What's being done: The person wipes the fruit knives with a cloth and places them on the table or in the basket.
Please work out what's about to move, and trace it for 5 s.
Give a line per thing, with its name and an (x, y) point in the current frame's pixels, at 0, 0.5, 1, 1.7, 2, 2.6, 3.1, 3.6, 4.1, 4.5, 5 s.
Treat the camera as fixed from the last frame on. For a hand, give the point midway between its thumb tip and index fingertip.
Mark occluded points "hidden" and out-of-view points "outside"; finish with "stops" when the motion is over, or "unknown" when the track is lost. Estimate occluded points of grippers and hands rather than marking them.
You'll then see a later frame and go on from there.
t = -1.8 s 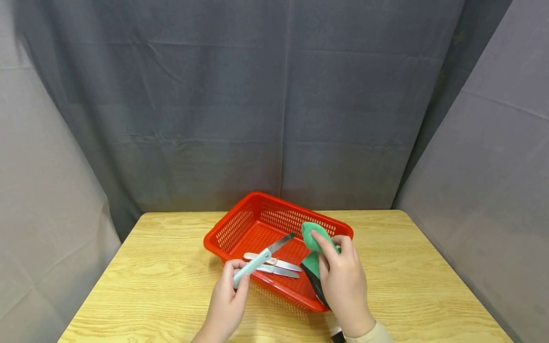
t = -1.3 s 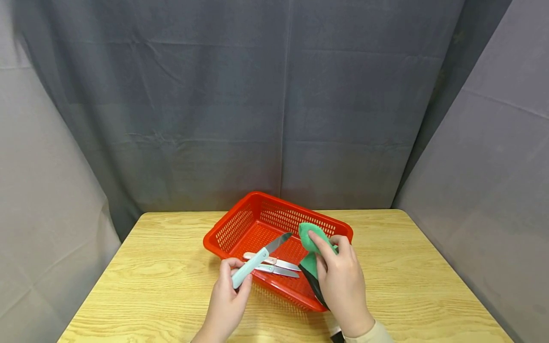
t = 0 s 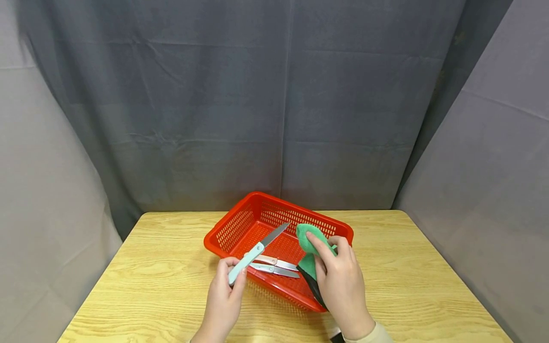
mint-handled fruit knife: (259, 249) (259, 248) (262, 250) (267, 256) (268, 256) (269, 257) (267, 256) (266, 255) (267, 256) stops
green and black cloth: (311, 254) (304, 258) (298, 261) (294, 264) (294, 263) (302, 260) (309, 254) (301, 260) (295, 263) (293, 265) (298, 261)
left hand: (253, 264) (253, 264) (256, 266) (260, 269) (261, 270) (262, 272) (260, 270) (260, 269) (261, 270) stops
right hand: (319, 243) (312, 247) (305, 252) (298, 257) (298, 257) (307, 249) (315, 243) (310, 249) (300, 257) (298, 257) (304, 253)

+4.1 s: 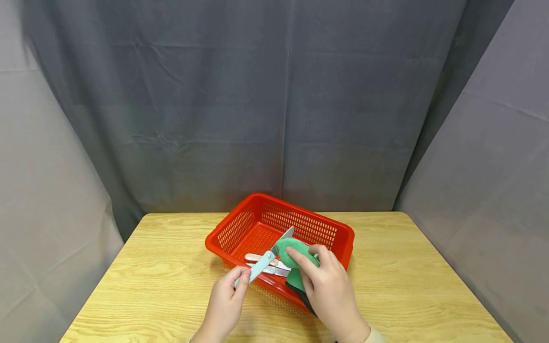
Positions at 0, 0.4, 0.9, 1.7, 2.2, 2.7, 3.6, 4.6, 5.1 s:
green and black cloth: (296, 264) (294, 265) (298, 262) (308, 259) (296, 265) (298, 265) (305, 260) (297, 264) (311, 257)
right hand: (301, 258) (299, 258) (305, 254) (316, 249) (302, 259) (303, 259) (313, 251) (302, 256) (316, 245)

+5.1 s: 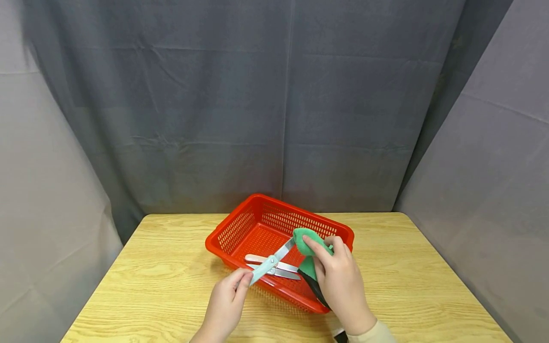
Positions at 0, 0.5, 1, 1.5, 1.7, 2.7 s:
green and black cloth: (311, 257) (316, 256) (319, 255) (322, 255) stops
left hand: (264, 272) (263, 273) (263, 269) (260, 265) (258, 259) (267, 248)
right hand: (316, 246) (323, 242) (326, 242) (329, 242) stops

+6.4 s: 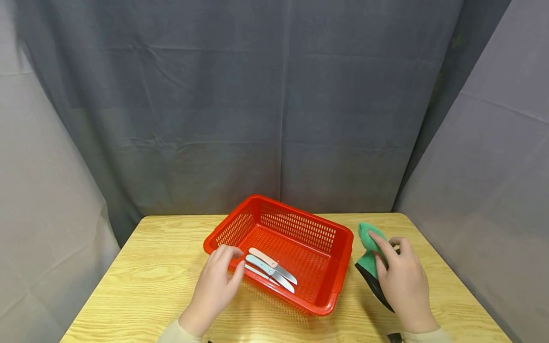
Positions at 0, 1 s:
green and black cloth: (371, 257) (370, 285)
left hand: (253, 256) (249, 275)
right hand: (377, 243) (370, 266)

